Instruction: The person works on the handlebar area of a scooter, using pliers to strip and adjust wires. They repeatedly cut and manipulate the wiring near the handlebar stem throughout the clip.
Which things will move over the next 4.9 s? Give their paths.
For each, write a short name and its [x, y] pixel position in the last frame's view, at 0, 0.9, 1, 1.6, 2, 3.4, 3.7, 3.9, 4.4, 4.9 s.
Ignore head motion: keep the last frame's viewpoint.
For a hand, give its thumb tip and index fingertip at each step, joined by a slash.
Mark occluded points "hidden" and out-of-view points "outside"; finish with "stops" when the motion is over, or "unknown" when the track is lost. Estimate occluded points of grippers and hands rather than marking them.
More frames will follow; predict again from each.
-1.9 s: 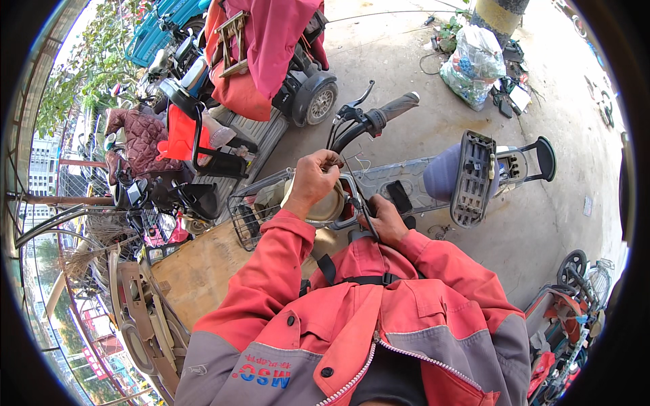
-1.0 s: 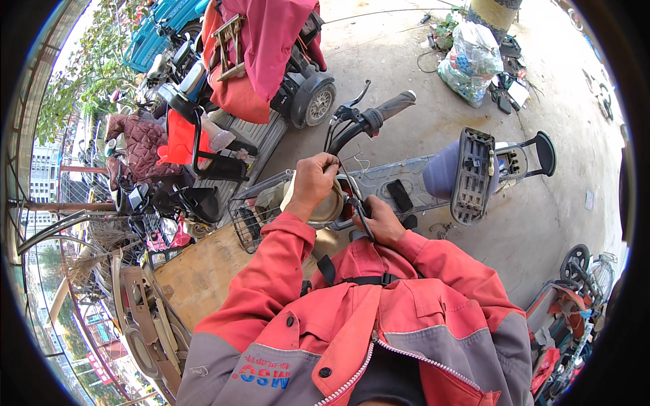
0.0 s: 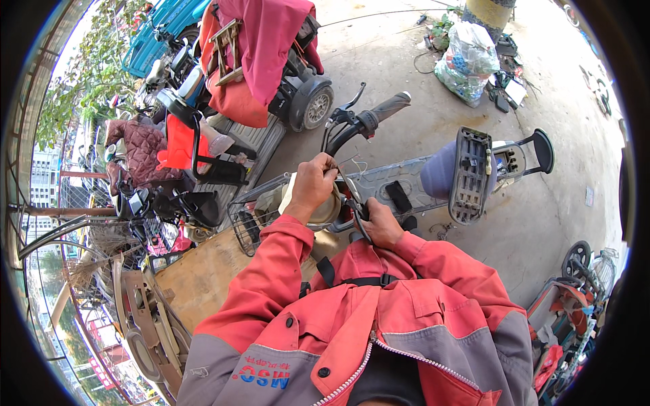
black-handled scissors: [355, 207] [357, 207] [358, 208] [358, 208] [385, 200] stops
thin electrical wires: [334, 168] [333, 170] [333, 171] [333, 171] [329, 175] [319, 165] stops
left hand: [334, 169]/[332, 166] [337, 171]/[333, 167] [337, 173]/[334, 167] [338, 173]/[334, 167] [338, 180]/[332, 165] [314, 165]/[315, 156] [316, 164]/[316, 155] [316, 164]/[318, 158] stops
right hand: [354, 219]/[369, 213] [354, 223]/[361, 219] [354, 223]/[360, 220] [353, 222]/[357, 219] [375, 210]/[382, 211] stops

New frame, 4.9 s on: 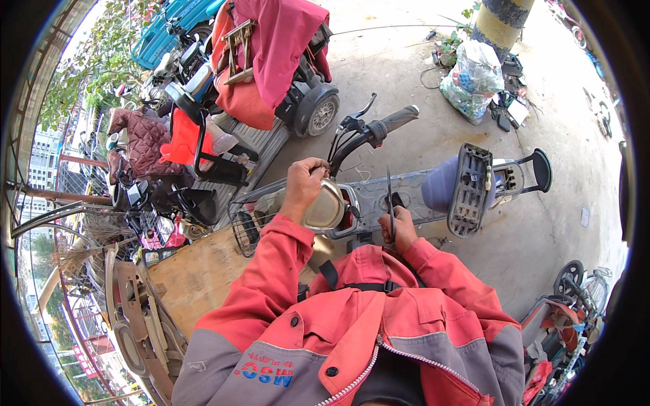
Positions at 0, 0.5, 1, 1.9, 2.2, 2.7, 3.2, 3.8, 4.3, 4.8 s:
black-handled scissors: [390, 210] [391, 209] [388, 206] [362, 211] stops
thin electrical wires: [325, 173] [327, 174] [332, 176] [342, 175] stops
left hand: [322, 168]/[328, 167] [323, 169]/[329, 169] [328, 173]/[334, 171] [338, 177]/[337, 172] stops
right hand: [380, 217]/[386, 219] [381, 218]/[386, 219] [379, 219]/[387, 217] [366, 228]/[377, 219] [361, 227]/[374, 220] [360, 229]/[372, 222] [360, 225]/[373, 219] [358, 229]/[369, 223] [363, 225]/[375, 219] [367, 226]/[379, 217]

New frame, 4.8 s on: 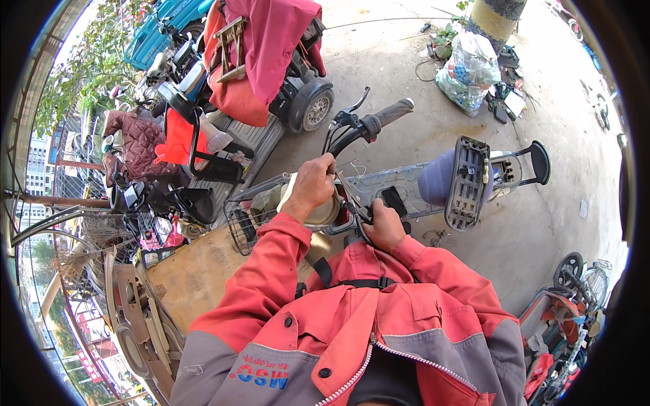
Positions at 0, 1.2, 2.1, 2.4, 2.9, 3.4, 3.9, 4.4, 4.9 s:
black-handled scissors: [354, 208] [457, 199] [464, 180] [467, 193] stops
right hand: [363, 221]/[375, 212] [449, 197]/[460, 204] [460, 185]/[466, 185] [366, 183]/[358, 168] [344, 173]/[342, 172] [340, 168]/[343, 170] [336, 173]/[338, 170] [336, 173]/[338, 172] [339, 169]/[338, 172]

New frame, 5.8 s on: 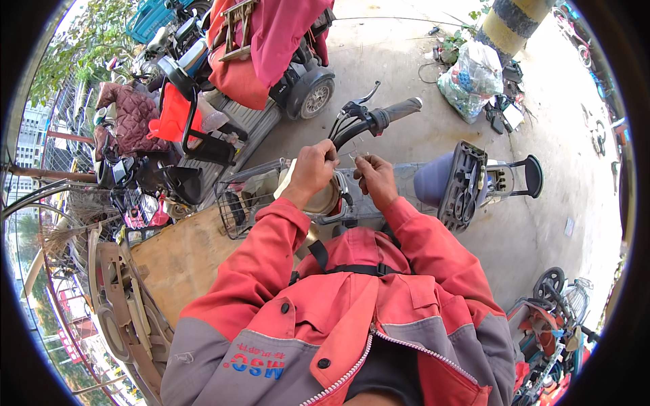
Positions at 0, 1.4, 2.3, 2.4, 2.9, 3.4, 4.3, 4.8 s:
thin electrical wires: [345, 160] [342, 164] [335, 167] [335, 166] [339, 167] [344, 163] [334, 166] [334, 161]
right hand: [358, 161]/[355, 166] [345, 166]/[341, 171] [339, 163]/[336, 169] [339, 163]/[337, 169] [340, 164]/[343, 169] [347, 174]/[349, 163] [337, 162]/[338, 169] [340, 173]/[342, 162]

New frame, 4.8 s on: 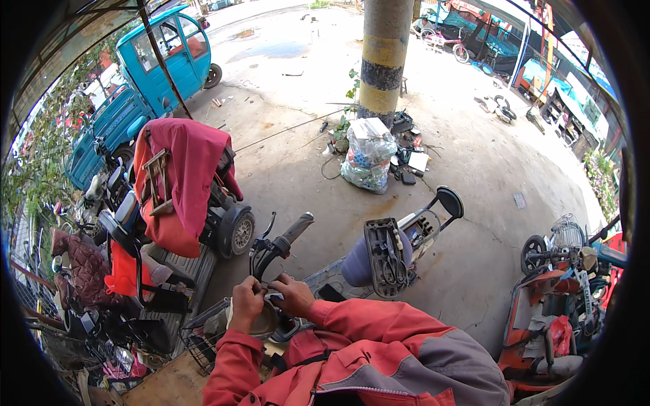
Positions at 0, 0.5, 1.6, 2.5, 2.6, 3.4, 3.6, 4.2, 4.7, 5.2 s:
right hand: [274, 296]/[271, 286] [271, 291]/[273, 289] [272, 295]/[274, 290] [273, 285]/[276, 292] [275, 286]/[276, 290] [271, 292]/[273, 288] [270, 288]/[271, 292] [270, 292]/[270, 295] stops

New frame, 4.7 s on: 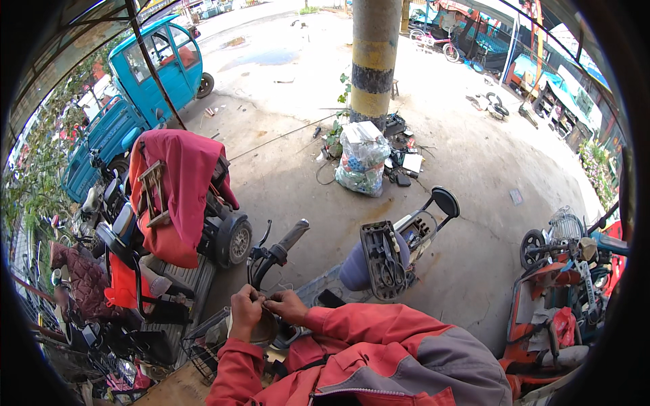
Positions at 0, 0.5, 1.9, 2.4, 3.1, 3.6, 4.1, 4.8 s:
right hand: [266, 303]/[267, 304] [266, 301]/[269, 308] [268, 297]/[269, 303] [271, 296]/[274, 300] [275, 299]/[277, 292] [272, 296]/[275, 303] [276, 293]/[277, 300] [273, 298]/[275, 299]

